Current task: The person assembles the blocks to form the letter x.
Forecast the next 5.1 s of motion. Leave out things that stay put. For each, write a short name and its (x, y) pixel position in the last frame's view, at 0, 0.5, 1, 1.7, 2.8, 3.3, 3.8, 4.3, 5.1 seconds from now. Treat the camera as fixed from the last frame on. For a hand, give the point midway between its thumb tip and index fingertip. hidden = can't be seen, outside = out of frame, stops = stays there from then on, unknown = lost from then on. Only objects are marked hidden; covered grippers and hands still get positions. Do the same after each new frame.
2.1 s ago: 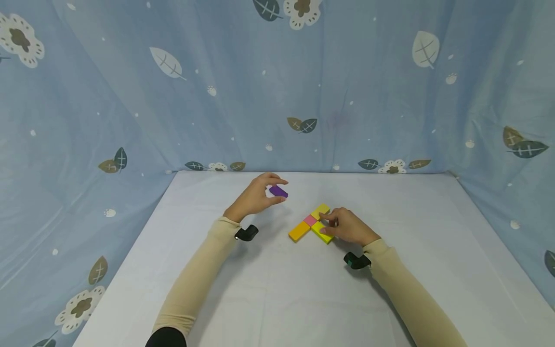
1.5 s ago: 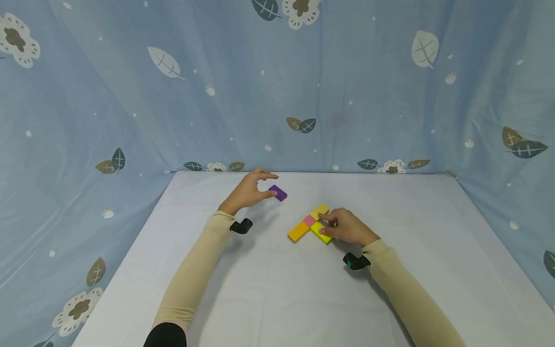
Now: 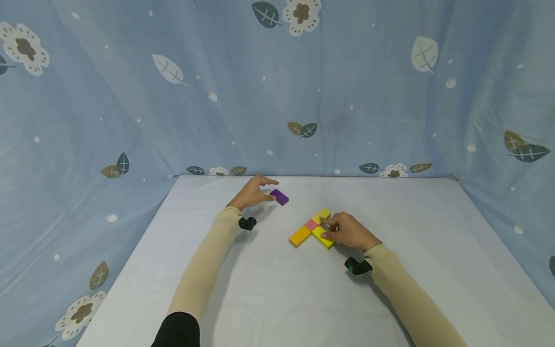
left hand: (274, 192) (277, 195) (278, 197) (278, 199) (277, 200) (277, 202) (277, 203) (278, 204) (281, 205)

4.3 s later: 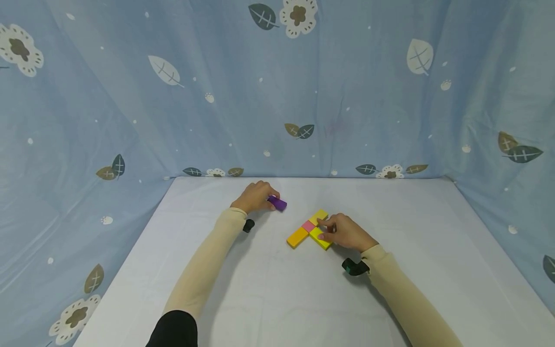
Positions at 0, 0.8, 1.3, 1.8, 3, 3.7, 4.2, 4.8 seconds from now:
purple rectangular block: (277, 202) (281, 204) (283, 205) (285, 207) (291, 212) (293, 215) stops
left hand: (275, 205) (278, 207) (281, 208) (283, 210) (289, 214) (292, 217) stops

